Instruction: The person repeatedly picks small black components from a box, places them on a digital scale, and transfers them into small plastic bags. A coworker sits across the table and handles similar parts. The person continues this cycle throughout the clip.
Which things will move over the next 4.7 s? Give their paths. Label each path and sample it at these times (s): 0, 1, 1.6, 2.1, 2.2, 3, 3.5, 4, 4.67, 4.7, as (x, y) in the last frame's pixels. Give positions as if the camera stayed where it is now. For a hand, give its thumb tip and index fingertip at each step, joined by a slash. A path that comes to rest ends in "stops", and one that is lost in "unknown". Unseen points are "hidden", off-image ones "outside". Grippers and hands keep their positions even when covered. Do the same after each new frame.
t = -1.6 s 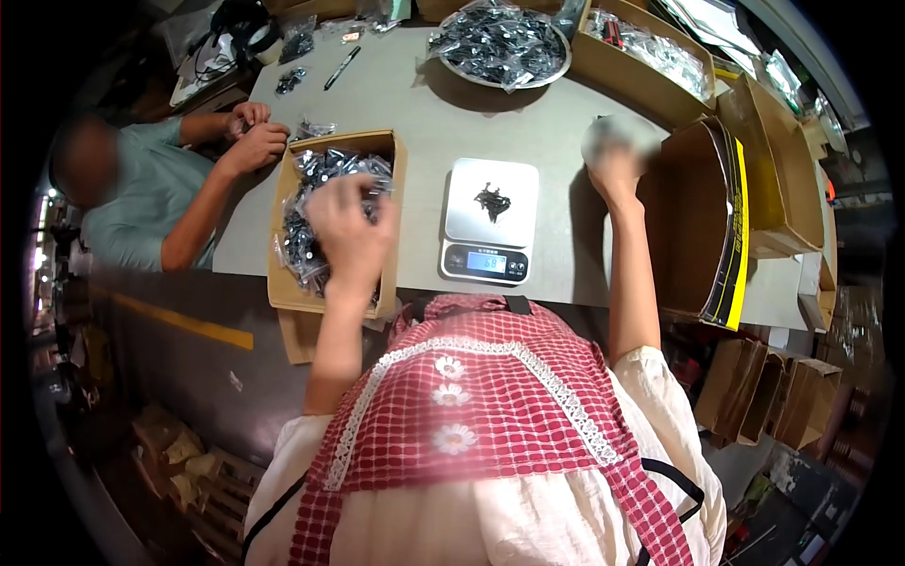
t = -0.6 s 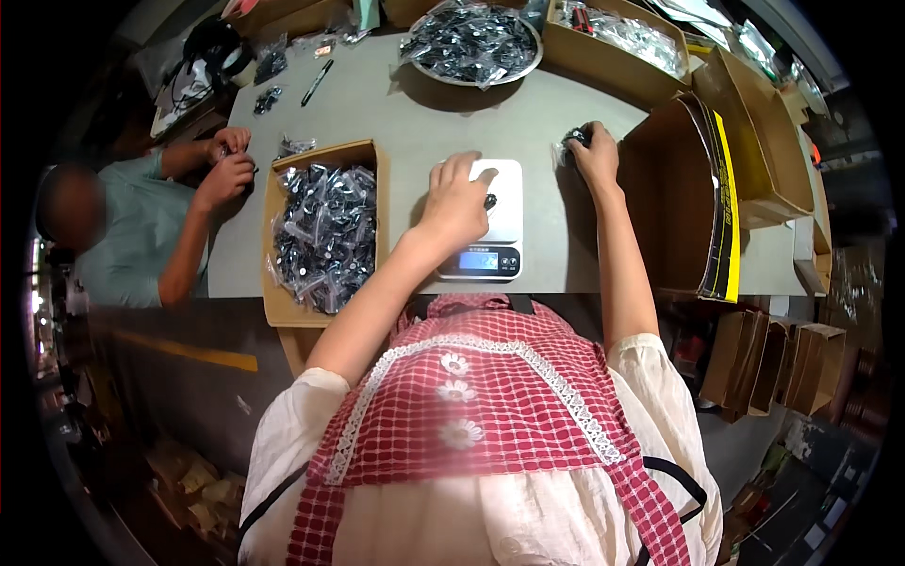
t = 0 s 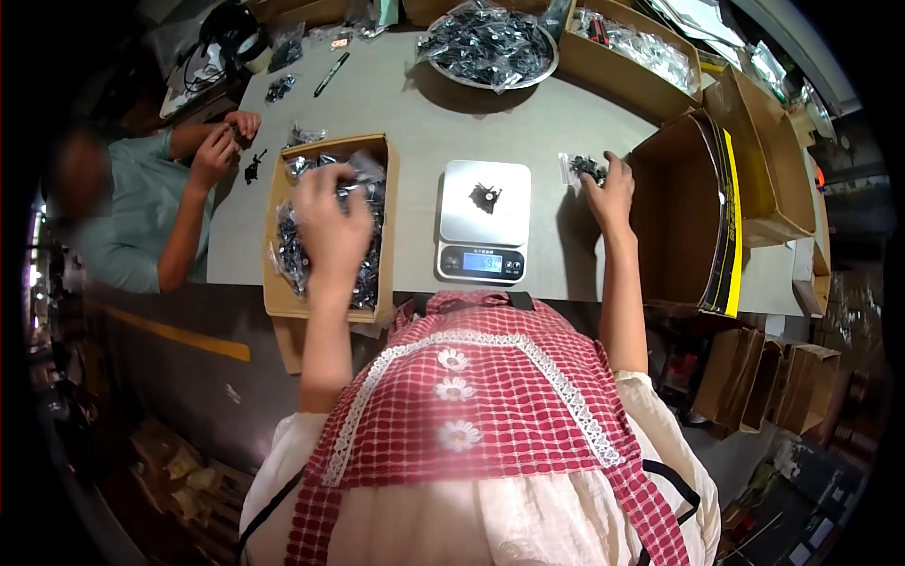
small bag of black parts: (485, 198) (485, 198) (485, 198) (458, 195) (446, 186) hidden hidden hidden hidden hidden
small bag of black parts: (584, 170) (493, 207) (493, 207) (493, 207) (493, 207) hidden hidden hidden hidden hidden
small bag of black parts: hidden (577, 165) (581, 177) (585, 183) (586, 185) (602, 192) (510, 199) stops
left hand: (356, 192)/(352, 177) (445, 171)/(443, 167) (432, 175)/(431, 175) (457, 187)/(454, 172) (443, 185)/(440, 176) (512, 216)/(503, 174) (352, 210)/(344, 179) (323, 268)/(314, 244) (483, 205)/(489, 176) (489, 206)/(497, 177)
right hand: (585, 175)/(606, 151) (567, 167)/(588, 144) (569, 175)/(583, 167) (573, 181)/(585, 172) (574, 183)/(586, 174) (586, 194)/(603, 178) (529, 120)/(540, 90) (499, 81)/(502, 63) (596, 155)/(592, 141) (597, 162)/(594, 145)

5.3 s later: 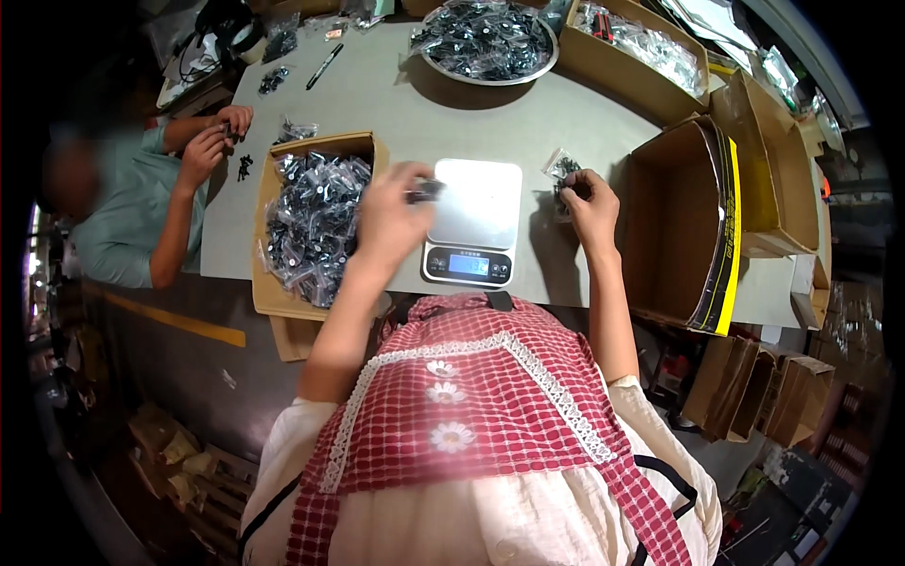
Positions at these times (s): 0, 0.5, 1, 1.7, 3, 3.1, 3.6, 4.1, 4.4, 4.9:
small bag of black parts: (563, 170) (466, 215) (466, 215) (332, 191) hidden hidden hidden hidden hidden hidden
small bag of black parts: hidden (565, 171) (598, 179) (496, 192) hidden hidden hidden hidden hidden hidden
small bag of black parts: hidden hidden (591, 214) (592, 211) (478, 202) (478, 202) (478, 202) (478, 202) (478, 202) (429, 193)
left hand: (426, 200)/(429, 176) (317, 212)/(307, 186) (464, 212)/(479, 177) (331, 204)/(324, 183) (335, 238)/(330, 211) (347, 246)/(336, 218) (362, 251)/(368, 235) (359, 246)/(369, 234) (378, 232)/(387, 213) (482, 212)/(504, 175)
right hand: (567, 191)/(570, 182) (563, 182)/(575, 165) (588, 178)/(597, 172) (582, 221)/(605, 194) (510, 96)/(532, 56) (487, 79)/(510, 31) (437, 56)/(432, 29) (548, 78)/(550, 69) (595, 146)/(593, 140) (582, 193)/(584, 167)

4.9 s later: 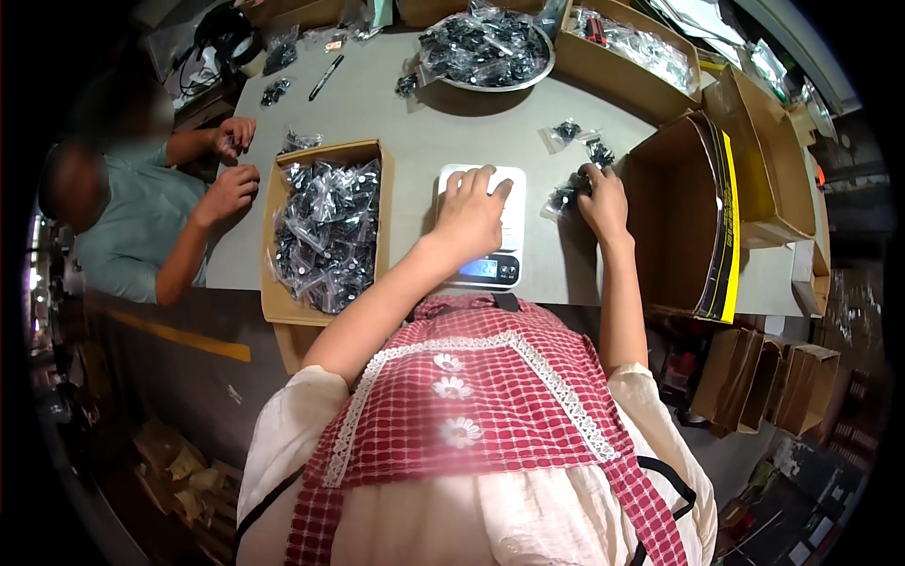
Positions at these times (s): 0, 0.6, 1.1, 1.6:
small bag of black parts: (438, 196) (373, 189) hidden hidden
small bag of black parts: (580, 181) (497, 210) (497, 210) (427, 189)
small bag of black parts: (561, 200) (561, 200) (582, 194) (496, 195)
left hand: (489, 215)/(509, 178) (371, 201)/(361, 184) (478, 210)/(479, 182) (431, 202)/(426, 172)
right hand: (585, 194)/(586, 168) (565, 206)/(583, 171) (579, 201)/(590, 196) (571, 161)/(594, 132)

